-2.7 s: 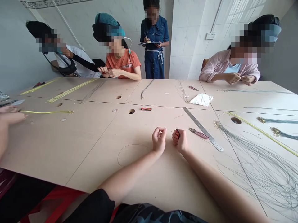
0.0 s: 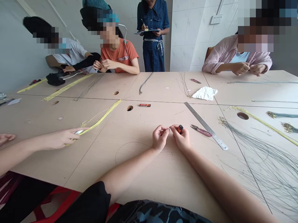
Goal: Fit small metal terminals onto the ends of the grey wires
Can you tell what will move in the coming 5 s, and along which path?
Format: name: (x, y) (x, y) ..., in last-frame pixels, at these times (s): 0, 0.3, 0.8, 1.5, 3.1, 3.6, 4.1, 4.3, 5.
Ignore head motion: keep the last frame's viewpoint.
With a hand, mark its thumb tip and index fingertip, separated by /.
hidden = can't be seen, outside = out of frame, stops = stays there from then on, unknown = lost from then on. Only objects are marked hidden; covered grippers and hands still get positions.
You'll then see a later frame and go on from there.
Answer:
single grey wire: (117, 151) (117, 151) (115, 155) (118, 164) hidden hidden hidden hidden hidden
bundle of grey wires: (266, 155) (266, 155) (266, 155) (266, 155) (266, 155) (266, 155) (266, 155) (266, 155) (273, 156)
left hand: (171, 128)/(166, 133) (170, 127)/(165, 132) (166, 129)/(161, 134) (174, 147)/(167, 148) (165, 160)/(163, 153) (163, 160)/(163, 157) (163, 158)/(162, 156) stops
right hand: (171, 126)/(171, 130) (174, 127)/(176, 125) (174, 132)/(174, 130) (180, 145)/(176, 146) unknown

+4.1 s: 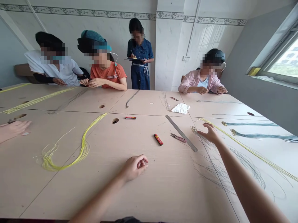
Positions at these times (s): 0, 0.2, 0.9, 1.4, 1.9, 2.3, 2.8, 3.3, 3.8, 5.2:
bundle of grey wires: (235, 157) (235, 157) (232, 155) (223, 148) (219, 146) (224, 146) (223, 146) (223, 147) stops
right hand: (197, 131)/(200, 125) (198, 139)/(204, 129) (197, 131)/(196, 133) (192, 125)/(191, 128) (190, 122)/(191, 124) (194, 128)/(199, 127) (196, 129)/(197, 131) unknown

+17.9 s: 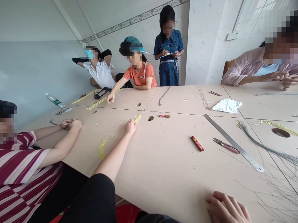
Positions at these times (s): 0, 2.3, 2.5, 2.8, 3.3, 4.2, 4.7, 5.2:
bundle of grey wires: (277, 152) (277, 152) (277, 152) (277, 152) (277, 152) (277, 152) (277, 152) outside
bundle of yellow wires: (103, 149) (101, 153) (100, 153) (101, 156) (112, 160) (115, 155) stops
left hand: (136, 123)/(134, 122) (131, 136)/(135, 133) (129, 137)/(131, 135) (133, 132)/(133, 132) (139, 129)/(139, 128) (149, 136)/(149, 135) stops

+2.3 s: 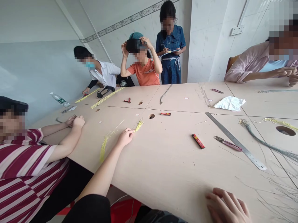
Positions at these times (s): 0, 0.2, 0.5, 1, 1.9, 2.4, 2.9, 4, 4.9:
bundle of grey wires: (278, 151) (278, 151) (278, 151) (278, 151) (278, 151) (278, 151) outside outside outside
bundle of yellow wires: (103, 150) (103, 150) (104, 153) (114, 156) (117, 152) stops
left hand: (133, 133)/(137, 131) (131, 134)/(133, 132) (134, 130)/(135, 129) (140, 127)/(141, 126) (150, 134)/(150, 133) (150, 133)/(150, 133) (150, 134)/(151, 135) (179, 146)/(182, 148) (175, 147)/(178, 149)

